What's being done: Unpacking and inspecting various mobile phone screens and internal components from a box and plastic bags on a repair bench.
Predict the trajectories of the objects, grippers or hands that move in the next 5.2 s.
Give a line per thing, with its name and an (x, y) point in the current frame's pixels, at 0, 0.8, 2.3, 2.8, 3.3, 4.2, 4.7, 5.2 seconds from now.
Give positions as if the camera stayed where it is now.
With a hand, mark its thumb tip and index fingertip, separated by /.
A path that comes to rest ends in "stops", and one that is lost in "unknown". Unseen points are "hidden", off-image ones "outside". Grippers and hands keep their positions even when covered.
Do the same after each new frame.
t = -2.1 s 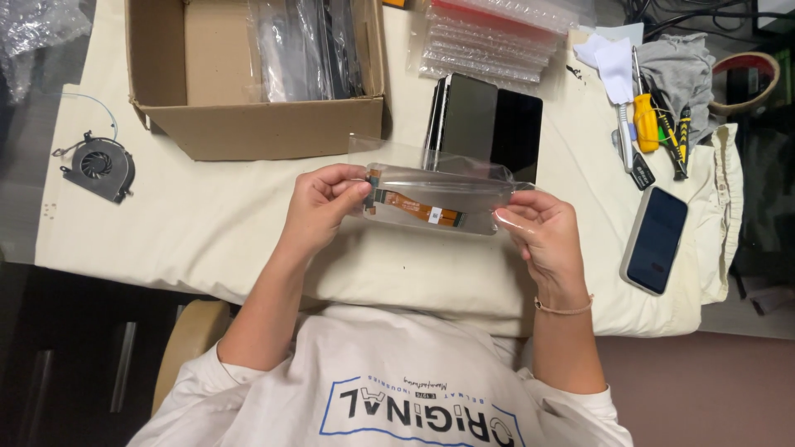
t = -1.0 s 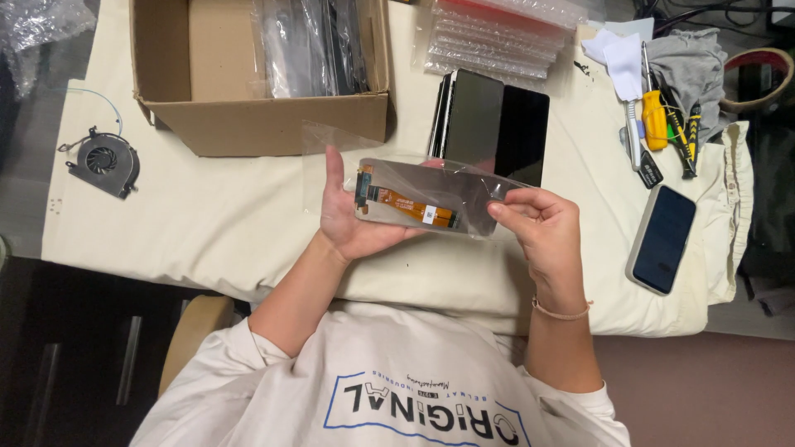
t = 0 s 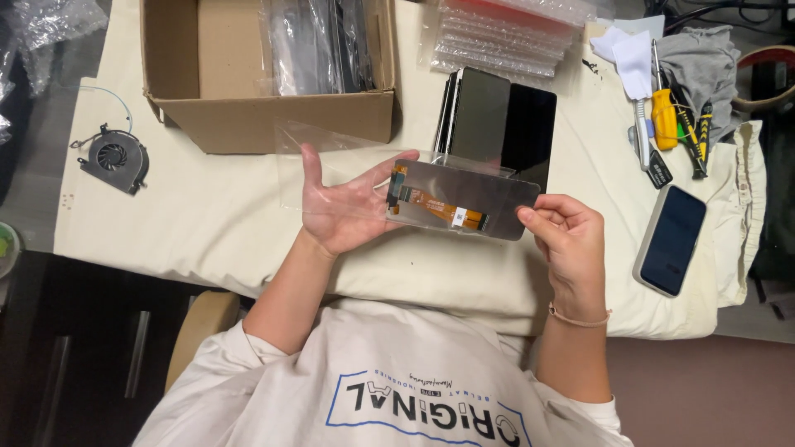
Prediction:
thin phone screen with silver back and orange flex cable: (462, 200) (483, 200) (476, 254) (467, 239) stops
clear plastic sleeve: (385, 175) (365, 175) (298, 181) (370, 200) (466, 130) outside outside outside
left hand: (300, 147)/(409, 152) (291, 145)/(396, 148) (237, 171)/(332, 145) (281, 167)/(380, 158) (344, 95)/(374, 109) outside unknown
right hand: (525, 212)/(533, 204) (547, 214)/(553, 205) (520, 264)/(528, 252) (526, 231)/(527, 216) (586, 121)/(576, 132) outside outside outside

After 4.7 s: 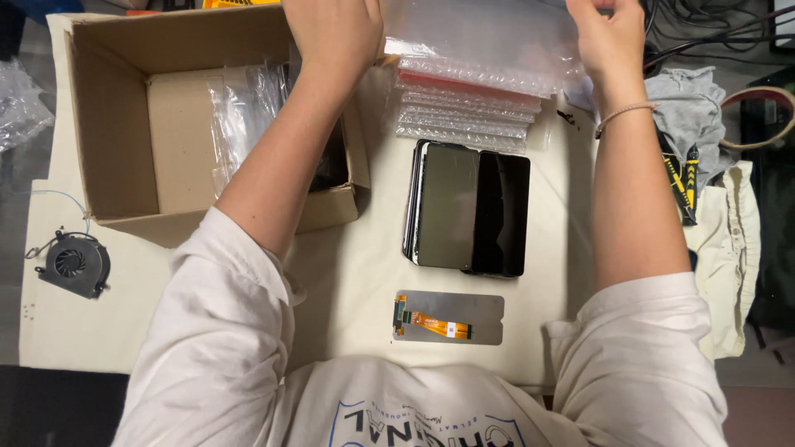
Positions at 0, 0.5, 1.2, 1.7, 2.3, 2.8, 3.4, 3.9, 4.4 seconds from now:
thin phone screen with silver back and orange flex cable: (448, 318) (448, 318) (445, 323) (456, 322) (522, 275) (504, 221) (502, 215) (491, 221) (491, 221)
right hand: outside/(589, 10) (657, 38)/(654, 39) (478, 364)/(483, 335) (512, 325)/(503, 326) (563, 242)/(562, 231) (517, 173)/(518, 152) (511, 167)/(515, 149) (521, 145)/(530, 144) (351, 266)/(346, 256)

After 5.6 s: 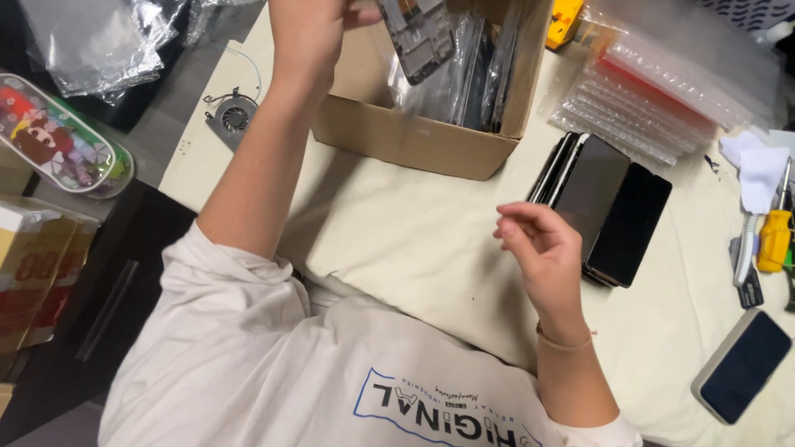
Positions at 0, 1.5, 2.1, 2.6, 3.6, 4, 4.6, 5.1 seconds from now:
cracked phone screen with black-edged grey frame: hidden (500, 249) (498, 255) (499, 263) (515, 266) (518, 276) (520, 268) (531, 271)
clear plastic sleeve: hidden (533, 254) (530, 259) (527, 265) (525, 262) (494, 254) (485, 245) (476, 240)
right hand: (504, 223)/(504, 207) (629, 299)/(639, 299) (665, 330)/(648, 306) (643, 323)/(629, 314) (573, 305)/(581, 297) (579, 314)/(585, 304) (582, 312)/(589, 305) (595, 315)/(599, 308)

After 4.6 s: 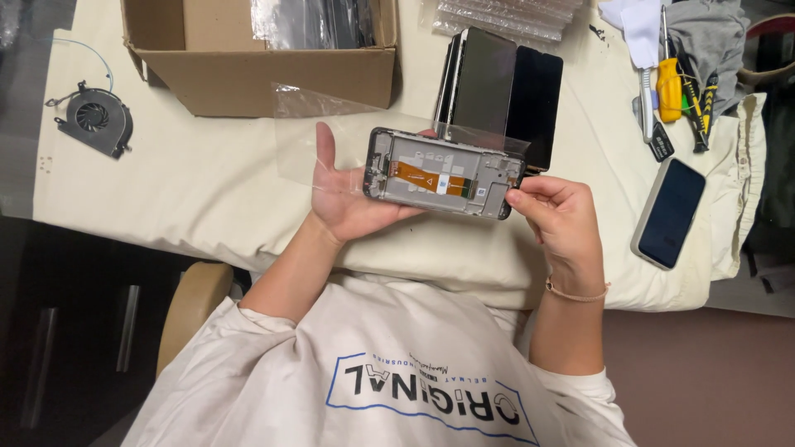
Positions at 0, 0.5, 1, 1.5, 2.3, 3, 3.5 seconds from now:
cracked phone screen with black-edged grey frame: (443, 174) (456, 175) (471, 176) (484, 179) (503, 180) (476, 213) (472, 206)
clear plastic sleeve: (391, 151) (380, 149) (370, 144) (359, 142) (342, 137) (265, 128) (283, 141)
left hand: (317, 123)/(432, 134) (298, 124)/(413, 125) (291, 124)/(406, 124) (287, 126)/(397, 126) (269, 122)/(379, 121) (198, 126)/(308, 103) (216, 133)/(332, 119)
right hand: (511, 196)/(515, 188) (523, 195)/(526, 188) (536, 197)/(537, 189) (546, 201)/(547, 194) (563, 205)/(566, 202) (523, 232)/(526, 232) (518, 221)/(526, 205)

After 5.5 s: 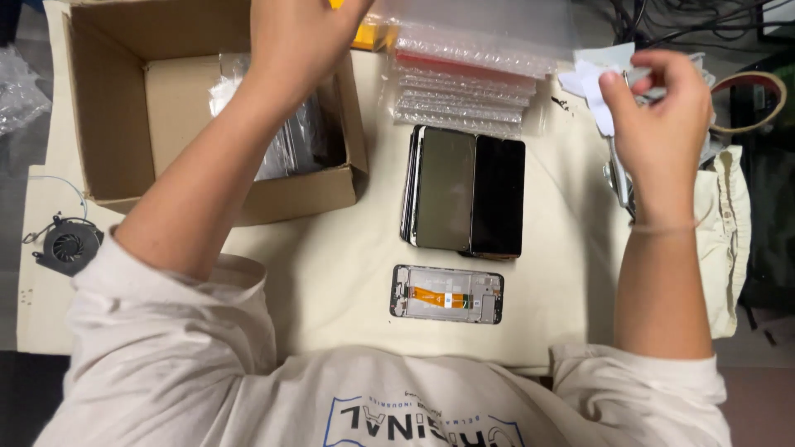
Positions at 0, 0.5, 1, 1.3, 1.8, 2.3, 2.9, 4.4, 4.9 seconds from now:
cracked phone screen with black-edged grey frame: (447, 294) (447, 305) (453, 287) (458, 296) (455, 319) (470, 323) (459, 216) (446, 183) (446, 183)
right hand: (608, 81)/(626, 67) (510, 294)/(510, 289) (508, 285)/(514, 274) (519, 301)/(525, 291) (524, 328)/(526, 329) (524, 337)/(535, 320) (491, 155)/(484, 144) (376, 235)/(367, 221) (351, 267)/(343, 258)

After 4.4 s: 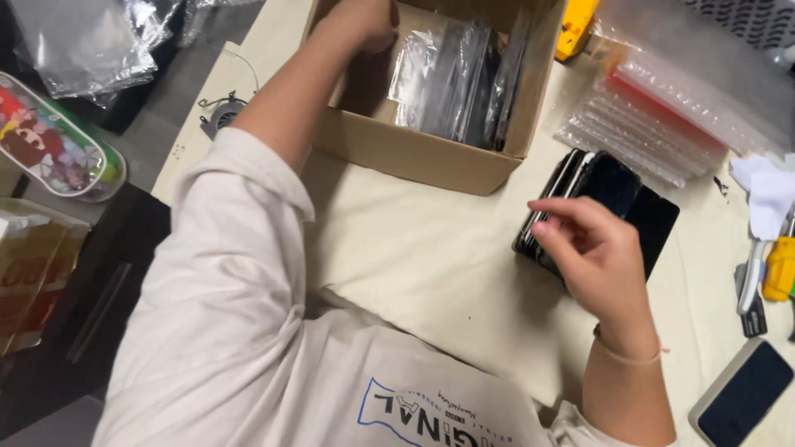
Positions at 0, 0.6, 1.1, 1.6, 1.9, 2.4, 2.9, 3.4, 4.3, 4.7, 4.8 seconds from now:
black phone screen assembly with white label: hidden hidden hidden (447, 66) (512, 222) (531, 237) (504, 283) (499, 278) (491, 290) (497, 301) (499, 304)
clear plastic sleeve: hidden hidden hidden (443, 65) (535, 204) (559, 235) (537, 281) (547, 288) (545, 309) (528, 311) (528, 315)
left hand: (387, 34)/(396, 30) (422, 20)/(418, 15) unknown
right hand: (536, 225)/(532, 209) (494, 244)/(488, 232) (485, 243)/(481, 228) (490, 200)/(522, 153) (512, 243)/(525, 222) (603, 261)/(631, 259) (662, 315)/(673, 312) (659, 340)/(674, 346) (665, 388)/(650, 372) (588, 356)/(579, 336) (570, 353)/(569, 333)

